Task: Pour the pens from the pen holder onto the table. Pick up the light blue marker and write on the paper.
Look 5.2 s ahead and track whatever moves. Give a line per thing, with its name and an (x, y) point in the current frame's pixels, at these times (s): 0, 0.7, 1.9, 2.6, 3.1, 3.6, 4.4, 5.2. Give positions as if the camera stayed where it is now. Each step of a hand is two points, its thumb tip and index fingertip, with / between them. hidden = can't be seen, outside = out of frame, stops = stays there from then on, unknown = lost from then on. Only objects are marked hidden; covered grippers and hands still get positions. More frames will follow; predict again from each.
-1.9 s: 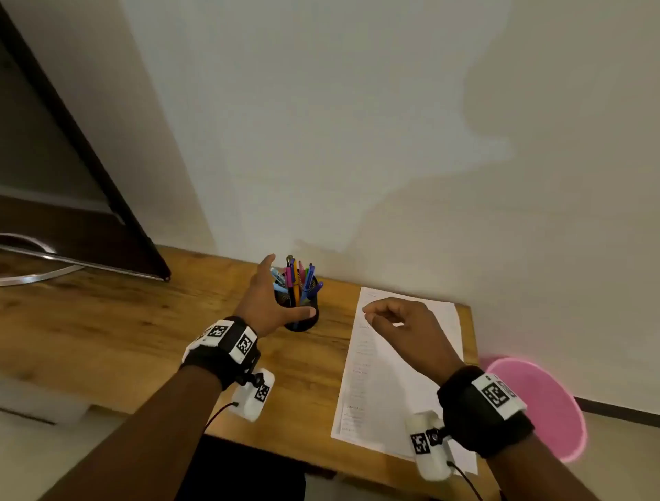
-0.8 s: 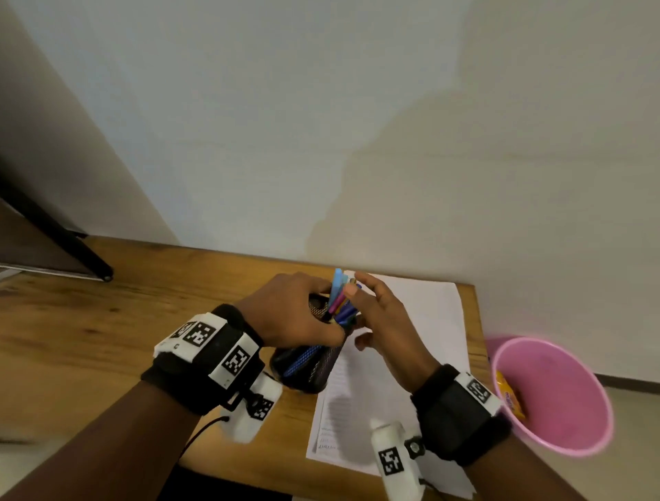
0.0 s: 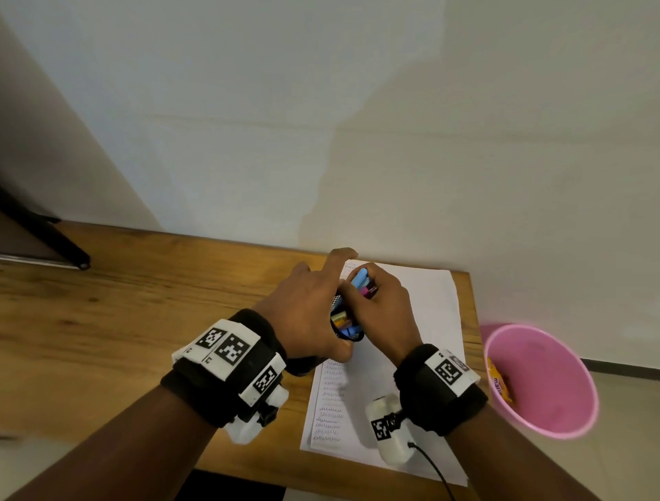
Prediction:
black mesh pen holder: (322, 339) (216, 269) (160, 281) stops
bunch of colored pens: (351, 308) (357, 291) (244, 288) (253, 283) (253, 284) (256, 278) stops
light blue marker (teal shade): hidden hidden hidden hidden (221, 290) (205, 277) hidden (506, 347)
left hand: (348, 349)/(355, 253) (229, 283)/(211, 218) (252, 284)/(246, 295) (238, 294)/(238, 300) (233, 311)/(216, 289) (243, 299)/(226, 302) (242, 294)/(220, 315) (419, 307)/(402, 307)
right hand: (345, 276)/(347, 286) (383, 252)/(383, 271) (269, 275)/(263, 289) (270, 275)/(259, 271) (259, 280)/(259, 272) (335, 305)/(329, 305) (385, 323)/(377, 327) (488, 318)/(480, 324)

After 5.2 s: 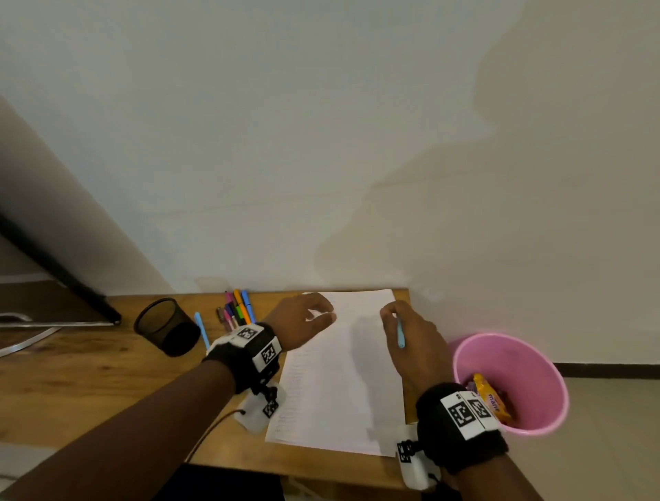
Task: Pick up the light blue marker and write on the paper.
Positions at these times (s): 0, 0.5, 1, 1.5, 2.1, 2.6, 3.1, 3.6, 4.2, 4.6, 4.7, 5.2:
light blue marker (teal shade): (400, 333) (395, 345) (391, 355) (431, 308) (329, 301) (319, 307) (329, 313) (348, 307) (321, 336) (318, 352) stops
white paper with handwriting: (340, 370) (340, 374) (341, 392) (356, 399) (352, 393) stops
light blue marker cap (teal shade): hidden hidden hidden hidden hidden (289, 320) (296, 325) (273, 314) (271, 338) (264, 340) stops
left hand: (336, 312)/(331, 317) (332, 332)/(329, 294) (320, 352)/(300, 318) (320, 368)/(290, 345) (303, 320)/(301, 322) (291, 322)/(291, 321) (294, 327)/(299, 326) (271, 315)/(273, 311) (269, 343)/(266, 335) (266, 363)/(250, 305) (270, 368)/(251, 309) (270, 389)/(273, 353)
right hand: (381, 312)/(382, 319) (372, 349)/(383, 332) (367, 363)/(379, 343) (410, 292)/(392, 291) (308, 315)/(305, 319) (296, 320)/(297, 312) (304, 326)/(306, 319) (322, 308)/(329, 313) (296, 337)/(300, 344) (293, 359)/(299, 358) stops

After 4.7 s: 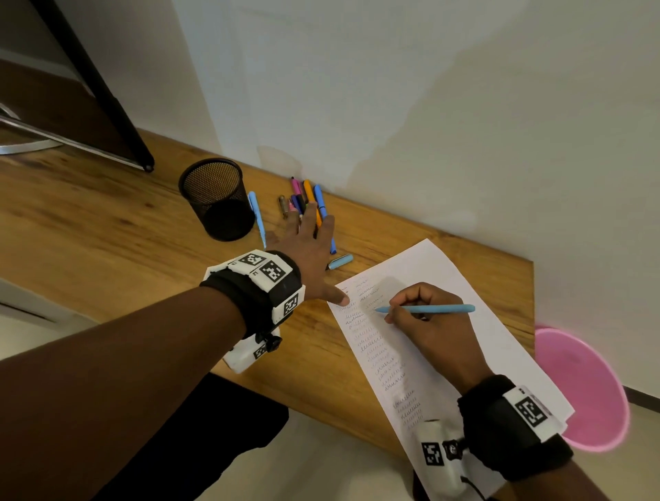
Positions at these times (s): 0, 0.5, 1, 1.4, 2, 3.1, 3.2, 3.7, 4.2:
light blue marker (teal shade): (426, 309) (424, 308) (418, 298) (428, 306) (428, 309) (426, 310) (427, 310) (430, 309) (432, 306)
left hand: (346, 301)/(330, 216) (361, 337)/(363, 289) (364, 347)/(368, 307) (369, 344)/(365, 293) (360, 351)/(361, 303) (361, 341)/(362, 300) stops

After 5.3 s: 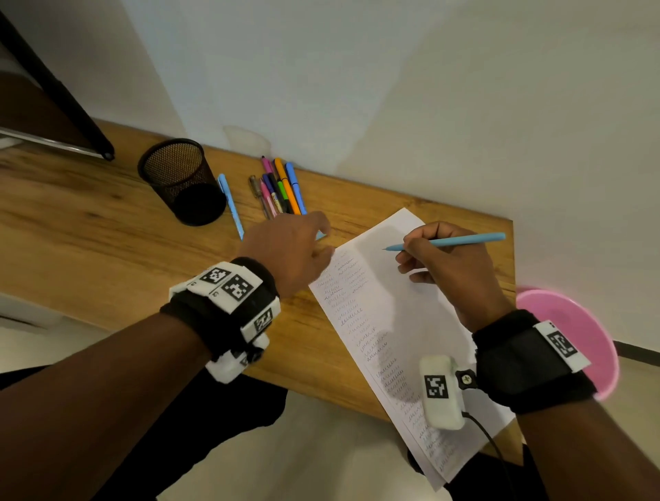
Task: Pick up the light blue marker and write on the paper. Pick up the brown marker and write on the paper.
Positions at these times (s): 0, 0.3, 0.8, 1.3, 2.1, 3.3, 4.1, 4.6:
light blue marker (teal shade): (445, 242) (457, 245) (464, 217) (439, 215) (421, 221) (395, 225) hidden hidden
light blue marker: (231, 206) (231, 206) (231, 206) (231, 206) (231, 206) (230, 202) (446, 209) (454, 215)
light blue marker cap (teal shade): (321, 234) (318, 235) (356, 210) (357, 230) (374, 233) (375, 208) hidden hidden
light blue marker cap: (224, 184) (224, 184) (224, 184) (224, 184) (224, 184) (223, 184) (323, 209) (403, 229)
left hand: (336, 251)/(330, 231) (330, 236)/(316, 227) (361, 210)/(356, 205) (357, 237)/(360, 225) (377, 242)/(376, 231) (252, 226)/(223, 230) (447, 225)/(410, 247) (407, 233)/(401, 235)
right hand: (411, 240)/(405, 244) (423, 243)/(419, 247) (443, 219)/(425, 219) (423, 208)/(407, 217) (400, 220)/(390, 229) (408, 247)/(418, 222) (434, 221)/(421, 206) (425, 221)/(416, 222)

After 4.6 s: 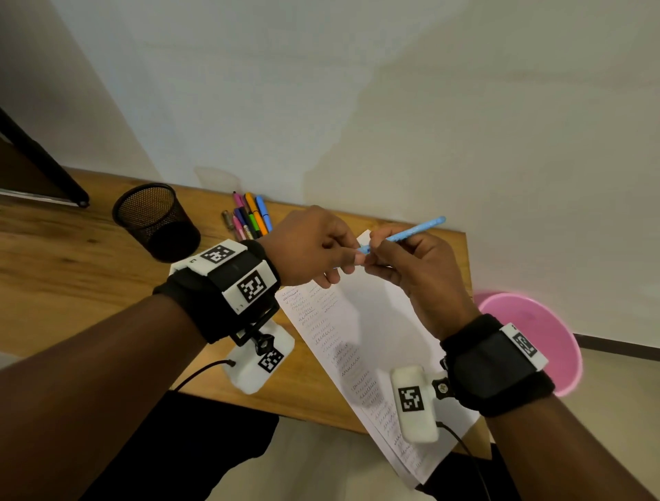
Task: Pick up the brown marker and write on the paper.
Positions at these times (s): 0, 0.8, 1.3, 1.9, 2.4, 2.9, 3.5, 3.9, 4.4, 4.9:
light blue marker: (402, 234) (373, 270) (353, 297) (351, 307) (350, 306) (353, 302) (354, 300) (354, 299) (358, 294) (398, 260)
light blue marker cap: (363, 250) (291, 279) (304, 297) (307, 297) (307, 296) (307, 296) (308, 296) (307, 296) (307, 296) (319, 261)
left hand: (363, 254)/(359, 255) (301, 284)/(291, 277) (309, 317)/(314, 276) (311, 330)/(309, 278) (310, 330)/(308, 278) (311, 329)/(309, 277) (312, 330)/(309, 277) (312, 330)/(311, 275) (315, 326)/(312, 275) (319, 264)/(319, 255)
right hand: (377, 242)/(372, 243) (362, 259)/(366, 269) (337, 299)/(350, 299) (336, 309)/(347, 304) (337, 308)/(348, 303) (341, 303)/(351, 300) (344, 300)/(353, 298) (346, 298)/(354, 297) (351, 294)/(357, 294) (385, 254)/(376, 248)

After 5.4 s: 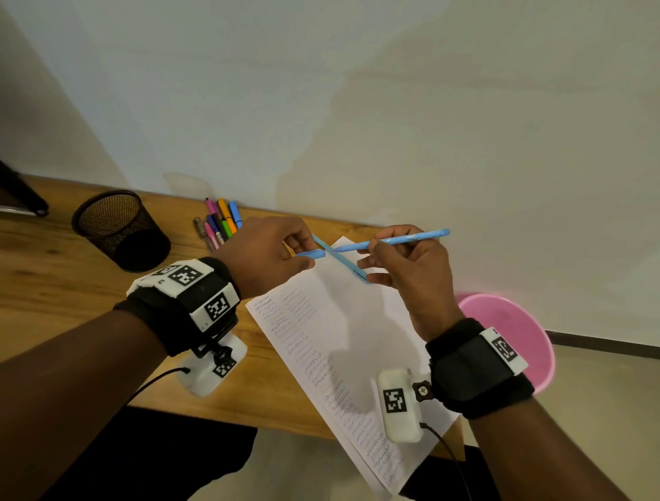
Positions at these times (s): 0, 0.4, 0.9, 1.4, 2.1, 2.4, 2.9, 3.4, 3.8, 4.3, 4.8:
light blue marker: (391, 241) (369, 250) (349, 253) (341, 245) (324, 253) (317, 251) (317, 251) (317, 251) hidden hidden hidden
brown marker with clear barrel: (202, 232) (202, 232) (202, 232) (202, 232) (200, 235) (200, 237) (237, 235) (286, 233) (370, 251) (417, 251) (397, 250)
light blue marker cap: (311, 254) (322, 256) (321, 253) (334, 236) (320, 238) (318, 237) (318, 237) (318, 237) hidden hidden hidden
left hand: (313, 259)/(310, 251) (325, 262)/(323, 253) (319, 257)/(320, 246) (248, 225)/(249, 214) (227, 276)/(214, 259) (216, 270)/(189, 262) (204, 222)/(176, 240) (272, 179)/(265, 186) (351, 228)/(352, 218) (362, 260)/(355, 258) (333, 256)/(335, 262)
right hand: (376, 243)/(377, 243) (358, 250)/(357, 249) (348, 246)/(350, 253) (388, 249)/(385, 253) (376, 268)/(375, 263) (377, 264)/(377, 264) (370, 256)/(367, 259) (324, 253)/(339, 221) (346, 251)/(338, 264) (370, 262)/(376, 253) (361, 256)/(364, 253)

